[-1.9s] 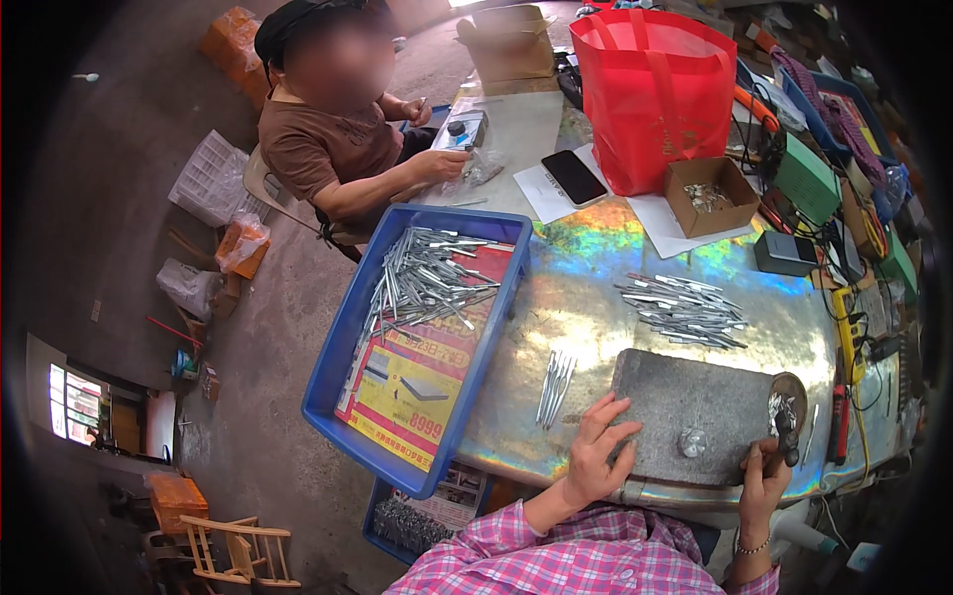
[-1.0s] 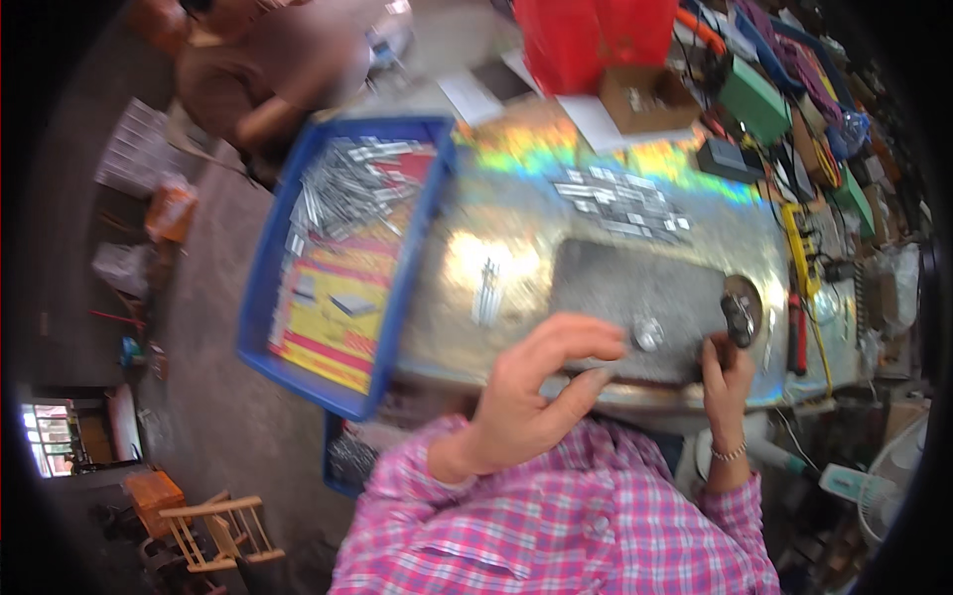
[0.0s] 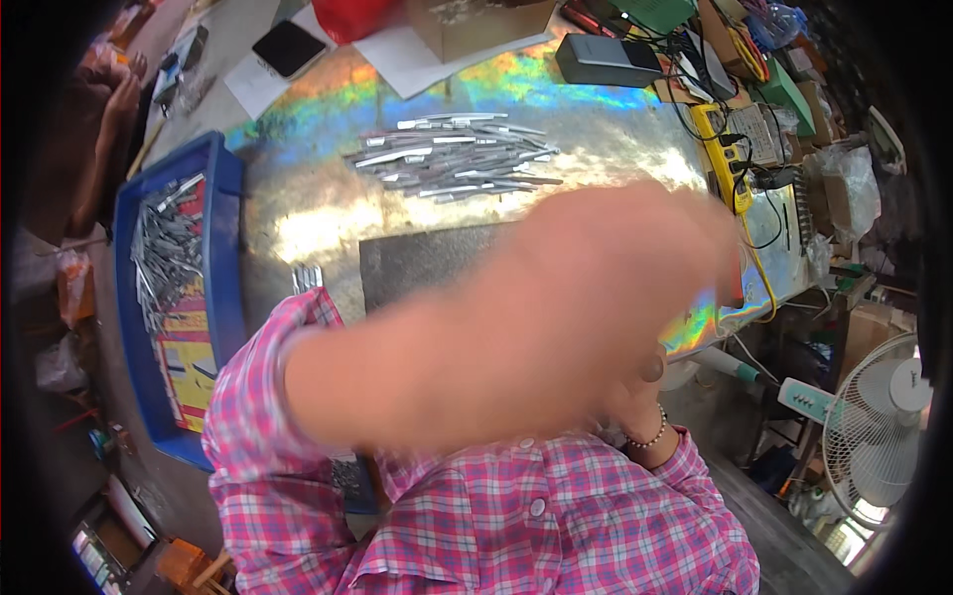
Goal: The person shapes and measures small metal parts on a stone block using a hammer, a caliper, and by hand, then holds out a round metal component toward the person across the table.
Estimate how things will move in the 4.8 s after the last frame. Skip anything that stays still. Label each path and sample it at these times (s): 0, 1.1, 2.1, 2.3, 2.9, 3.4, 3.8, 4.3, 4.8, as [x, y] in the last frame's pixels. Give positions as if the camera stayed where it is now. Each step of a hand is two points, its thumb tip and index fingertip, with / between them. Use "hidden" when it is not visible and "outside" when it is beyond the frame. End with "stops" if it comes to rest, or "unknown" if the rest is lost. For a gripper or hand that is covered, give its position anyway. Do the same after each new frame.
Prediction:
ball-peen hammer with wooden handle: hidden [617, 343] [621, 308] [611, 314] [569, 331] [583, 323] [585, 329] [696, 269] [653, 222]
slim metal rod handle: hidden hidden [525, 367] [523, 372] [465, 410] [430, 368] [439, 359] [402, 363] [392, 371]
left hand: [660, 287]/[677, 253] [448, 105]/[450, 100] [492, 385]/[503, 366] [498, 384]/[508, 369] [503, 412]/[513, 394] [447, 366]/[444, 354] [459, 358]/[452, 348] [439, 354]/[434, 345] [440, 352]/[435, 345]
right hand: [595, 345]/[595, 333] [581, 344]/[588, 339] [562, 357]/[567, 331] [560, 355]/[567, 341] [537, 372]/[540, 369] [559, 342]/[566, 343] [559, 347]/[570, 349] [667, 281]/[662, 277] [643, 247]/[650, 235]

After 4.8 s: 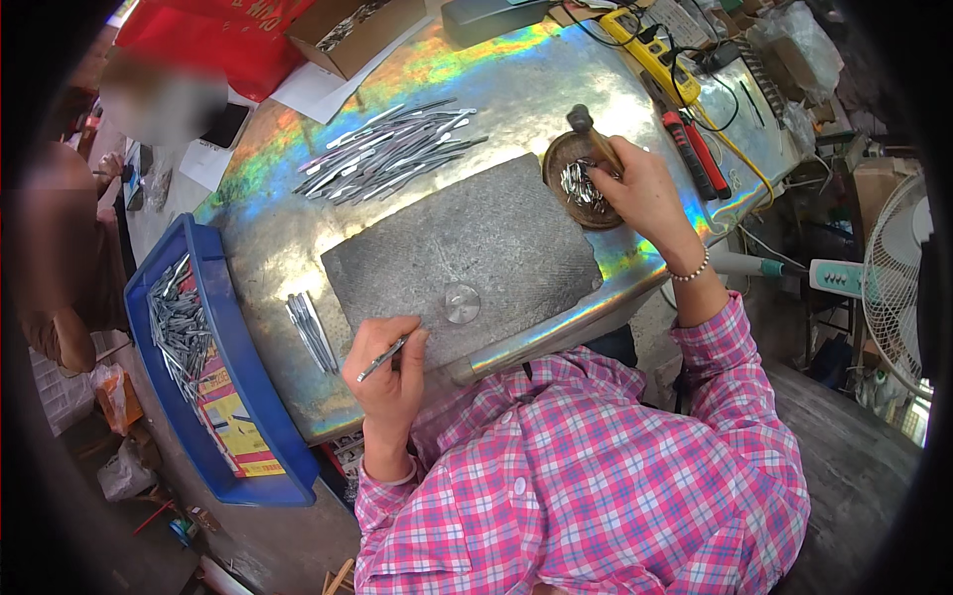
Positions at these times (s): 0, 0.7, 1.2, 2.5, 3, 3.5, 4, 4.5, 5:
ball-peen hammer with wooden handle: [599, 143] [589, 144] [622, 146] [566, 213] [541, 238] [538, 243] [547, 243] [560, 227] [562, 224]
slim metal rod handle: [383, 358] [383, 363] [388, 364] [397, 356] [402, 355] [407, 350] [417, 345] [420, 342] [424, 340]
left hand: [423, 330]/[414, 324] [421, 331]/[412, 324] [424, 334]/[413, 327] [431, 330]/[421, 325] [433, 330]/[425, 326] [441, 323]/[433, 317] [447, 322]/[438, 316] stops
right hand: [597, 170]/[602, 156] [599, 171]/[609, 166] [619, 173]/[632, 175] [551, 260]/[554, 254] [529, 279]/[535, 273] [527, 275]/[525, 265] [538, 277]/[535, 272] [544, 265]/[539, 255] [545, 263]/[543, 255]

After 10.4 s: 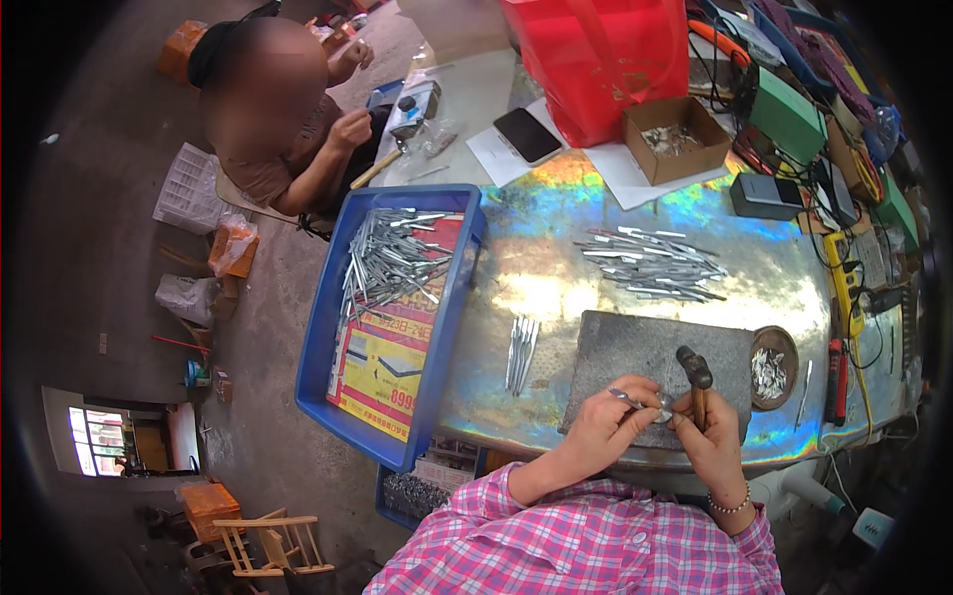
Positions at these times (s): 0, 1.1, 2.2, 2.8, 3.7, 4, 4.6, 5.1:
ball-peen hammer with wooden handle: [697, 390] [704, 379] [715, 384] [702, 381] [694, 409] [690, 409] [707, 396] [679, 384]
slim metal rod handle: [633, 402] [607, 383] [589, 415] [590, 391] [610, 403] [603, 402] [592, 402] [584, 393]
small metal blade tip: [669, 412] [664, 405] [669, 411] [665, 406] [645, 435] [645, 433] [631, 432] [632, 422]
left hand: [652, 412]/[654, 403] [637, 398]/[642, 392] [620, 425]/[626, 420] [624, 404]/[633, 399] [611, 406]/[631, 409] [617, 412]/[631, 410] [597, 409]/[613, 410] [605, 403]/[613, 401]
right hand: [677, 414]/[680, 411] [675, 411]/[677, 403] [680, 416]/[683, 406] [671, 416]/[672, 407] [656, 440]/[657, 423] [657, 435]/[658, 421] [668, 428]/[681, 402] [664, 416]/[678, 384]

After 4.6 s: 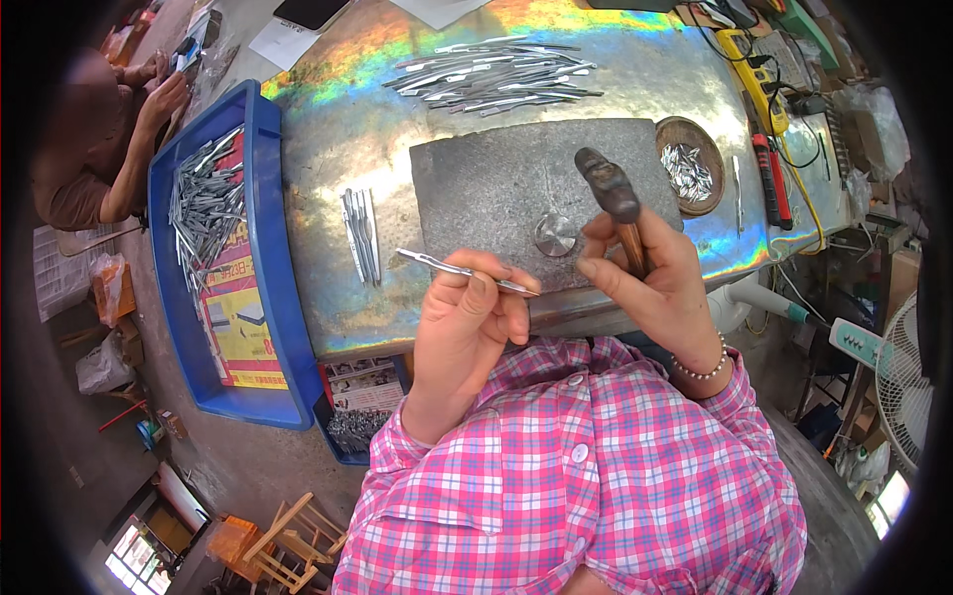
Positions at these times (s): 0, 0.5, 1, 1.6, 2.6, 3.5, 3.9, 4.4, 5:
ball-peen hammer with wooden handle: [622, 220] [578, 214] [562, 217] [619, 211] [620, 223] [612, 291] [591, 313] [609, 314] [715, 302]
slim metal rod handle: [463, 271] [445, 264] [459, 248] [476, 247] [484, 249] hidden hidden hidden [573, 255]
small metal blade tip: [532, 293] [528, 280] [536, 259] [545, 247] [550, 250] hidden hidden hidden [591, 266]
left hand: [474, 277]/[497, 271] [479, 267]/[491, 260] [505, 252]/[512, 245] [527, 247]/[528, 239] [528, 249]/[531, 239] [556, 274]/[563, 256] [571, 275]/[562, 263] [576, 274]/[571, 262] [555, 254]/[563, 248]
right hand: [583, 274]/[590, 236] [572, 259]/[577, 214] [558, 257]/[566, 208] [616, 246]/[602, 217] [615, 256]/[609, 238] [590, 323]/[594, 274] [582, 325]/[585, 290] [596, 318]/[593, 291] [686, 352]/[703, 285]

